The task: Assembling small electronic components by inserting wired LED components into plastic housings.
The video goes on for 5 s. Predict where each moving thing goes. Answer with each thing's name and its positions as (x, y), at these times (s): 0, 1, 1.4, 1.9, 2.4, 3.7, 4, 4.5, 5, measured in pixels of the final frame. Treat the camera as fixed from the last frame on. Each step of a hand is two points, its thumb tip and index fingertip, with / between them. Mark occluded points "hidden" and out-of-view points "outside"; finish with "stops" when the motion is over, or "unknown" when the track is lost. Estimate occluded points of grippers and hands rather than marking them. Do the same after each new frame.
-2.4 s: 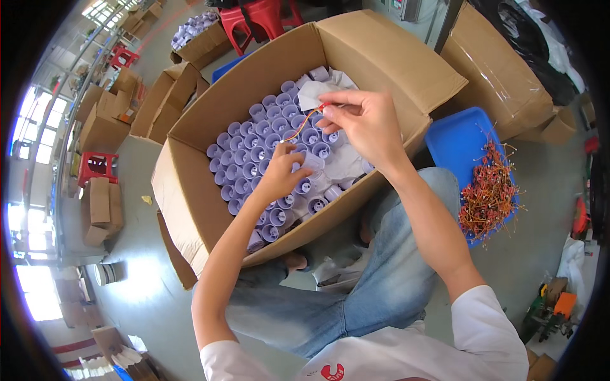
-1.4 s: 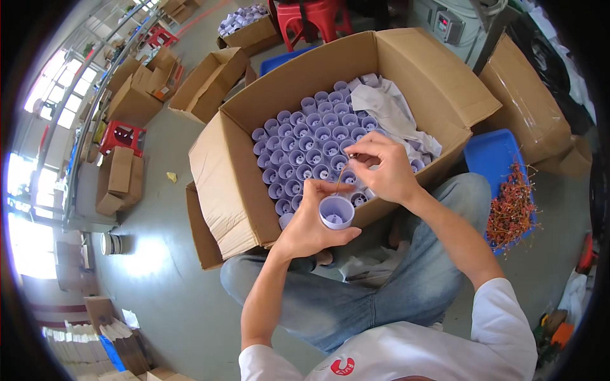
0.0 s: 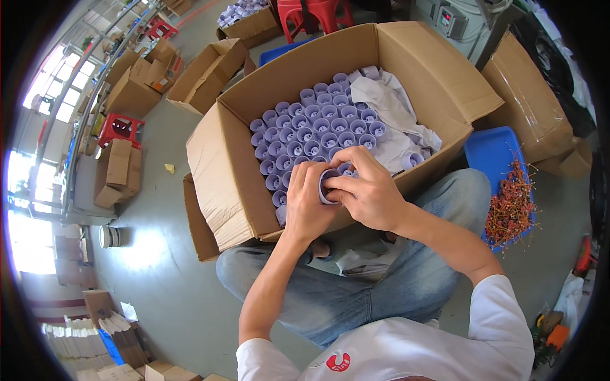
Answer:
purple plastic housing: (330, 187) (335, 192) (336, 195) (323, 195) (320, 199) (323, 202) (321, 196) (174, 184) hidden
left hand: (334, 191)/(330, 165) (342, 194)/(336, 173) (342, 197)/(340, 176) (334, 195)/(329, 177) (327, 193)/(324, 175) (330, 197)/(328, 179) (336, 199)/(329, 177) (195, 181)/(170, 175) (192, 222)/(179, 221)
right hand: (335, 193)/(331, 183) (338, 195)/(329, 184) (342, 194)/(330, 191) (333, 194)/(321, 190) (327, 197)/(317, 192) (328, 202)/(319, 196) (336, 187)/(328, 179) (426, 146)/(425, 127) (511, 166)/(509, 158)

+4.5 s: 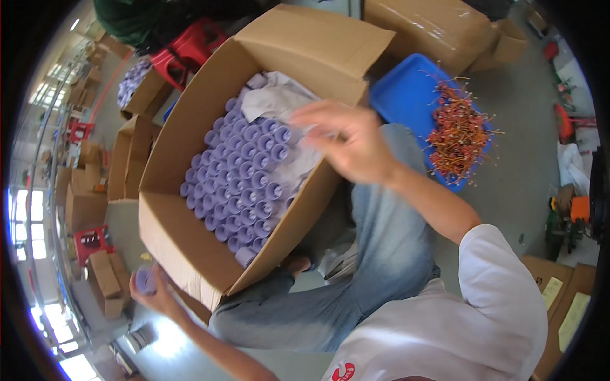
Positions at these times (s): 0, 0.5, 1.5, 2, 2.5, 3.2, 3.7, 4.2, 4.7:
purple plastic housing: (279, 152) (279, 152) (280, 151) (202, 213) (237, 224) (220, 218) (222, 220) (238, 225) (247, 223)
wired LED component: hidden (430, 79) (447, 71) (334, 87) (236, 194) (217, 184) (224, 210) (235, 217) hidden
left hand: (158, 269)/(139, 274) (186, 295)/(176, 298) (288, 160)/(282, 160) (198, 210)/(201, 187) (259, 234)/(244, 210) (239, 220)/(196, 208) (240, 220)/(202, 204) (247, 219)/(218, 210) (256, 219)/(232, 211)
right hand: (315, 139)/(303, 122) (442, 89)/(437, 83) (453, 70)/(447, 60) (350, 68)/(337, 54) (239, 191)/(229, 185) (246, 172)/(234, 160) (245, 203)/(232, 193) (246, 220)/(235, 212) (252, 232)/(241, 223)

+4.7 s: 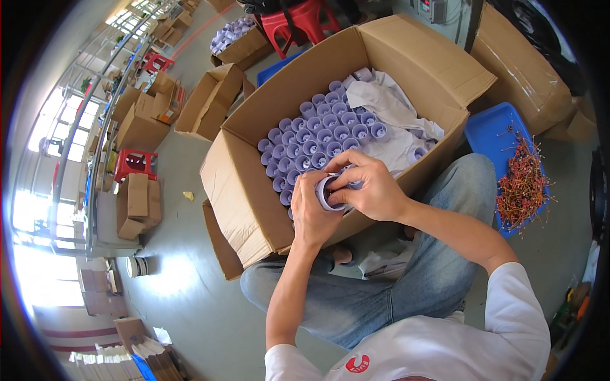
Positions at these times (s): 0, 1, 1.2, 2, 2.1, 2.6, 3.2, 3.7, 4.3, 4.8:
purple plastic housing: (378, 130) (378, 130) (378, 130) (378, 130) (378, 130) (374, 132) (341, 150) (284, 183) (315, 196) (315, 186)
wired LED component: hidden hidden hidden (501, 133) (506, 136) (371, 69) (340, 104) (330, 155) (338, 163) (337, 174)
left hand: (340, 192)/(326, 175) (342, 197)/(334, 180) (341, 193)/(333, 173) (208, 235)/(195, 241) (191, 223)/(179, 227) (369, 151)/(364, 137) (361, 148)/(359, 142) (311, 187)/(297, 167) (339, 192)/(319, 178) (336, 187)/(305, 164)
right hand: (336, 201)/(331, 189) (337, 199)/(329, 192) (337, 196)/(329, 187) (512, 134)/(505, 125) (516, 135)/(510, 127) (392, 72)/(377, 69) (363, 118)/(352, 120) (349, 148)/(338, 148) (349, 155)/(343, 151) (360, 163)/(353, 151)

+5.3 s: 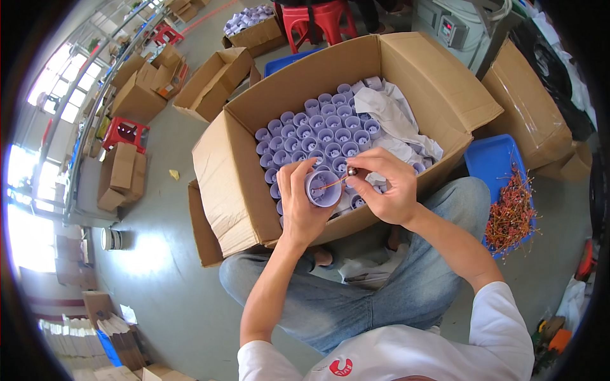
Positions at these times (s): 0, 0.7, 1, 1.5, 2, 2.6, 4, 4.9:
purple plastic housing: (324, 189) (331, 197) (334, 196) (335, 196) (192, 203) hidden hidden hidden
purple plastic housing: (350, 150) (350, 150) (350, 150) (350, 150) (350, 150) (350, 150) (337, 168) (314, 191)
wired LED component: (338, 180) (328, 197) hidden hidden hidden hidden hidden hidden
left hand: (337, 190)/(317, 162) (337, 196)/(331, 176) (338, 195)/(334, 176) (334, 193)/(331, 178) (210, 198)/(183, 198) (193, 220)/(182, 225) (324, 177)/(321, 148) (336, 200)/(327, 171)
right hand: (354, 177)/(352, 164) (337, 201)/(333, 190) (339, 196)/(331, 190) (335, 198)/(327, 194) (477, 219)/(547, 170) (491, 184)/(548, 140) (527, 172)/(526, 167) (345, 186)/(330, 175)

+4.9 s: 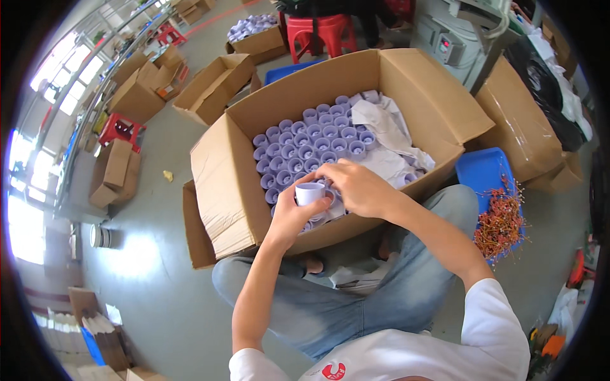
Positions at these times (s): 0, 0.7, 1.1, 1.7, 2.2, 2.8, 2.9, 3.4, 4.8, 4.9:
purple plastic housing: (310, 194) (298, 205) (303, 206) (299, 198) (301, 198) (321, 209) (323, 210) (326, 214) (330, 219) (330, 220)
wired LED component: hidden (335, 178) (335, 180) (340, 148) (324, 194) (321, 206) hidden hidden hidden hidden
left hand: (330, 203)/(322, 177) (324, 215)/(308, 177) (326, 212)/(311, 188) (322, 200)/(304, 177) (315, 200)/(306, 176) (331, 215)/(327, 192) (334, 215)/(330, 193) (338, 219)/(336, 195) (344, 224)/(341, 203) (345, 226)/(341, 204)
right hand: (339, 192)/(325, 180) (342, 183)/(335, 171) (348, 184)/(336, 172) (366, 159)/(362, 150) (347, 192)/(341, 185) (333, 211)/(327, 201) (332, 215)/(326, 205) (337, 219)/(328, 214) (331, 217)/(326, 210) (332, 218)/(326, 211)

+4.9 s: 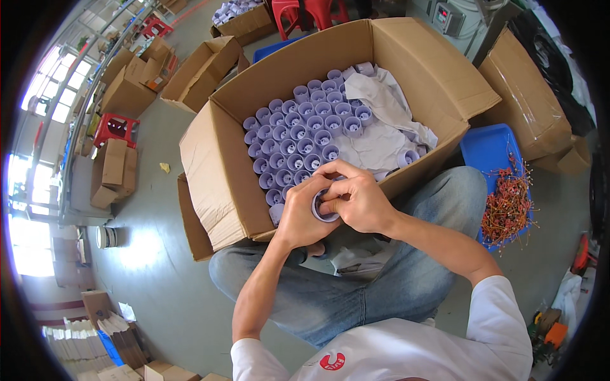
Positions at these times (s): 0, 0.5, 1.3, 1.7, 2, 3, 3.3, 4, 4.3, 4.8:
purple plastic housing: (326, 206) (324, 200) (313, 209) (156, 217) (182, 236) hidden hidden hidden hidden hidden
purple plastic housing: (339, 168) (339, 168) (339, 168) (339, 168) (339, 168) (338, 170) (328, 172) (297, 187) (312, 191) (288, 179)
wired LED component: hidden hidden hidden hidden hidden (413, 113) (327, 137) (339, 152) (333, 157) (337, 133)
left hand: (342, 213)/(338, 190) (332, 196)/(330, 178) (323, 205)/(322, 189) (170, 208)/(153, 210) (196, 227)/(187, 231) (339, 179)/(344, 174) (340, 170)/(342, 149) (320, 192)/(296, 143) (330, 198)/(315, 158) (320, 185)/(285, 152)
right hand: (327, 205)/(321, 197) (321, 200)/(312, 163) (303, 209)/(293, 176) (473, 138)/(470, 124) (512, 164)/(509, 158) (422, 131)/(414, 111) (350, 141)/(346, 131) (347, 149)/(337, 137) (342, 161)/(335, 151) (366, 134)/(361, 118)

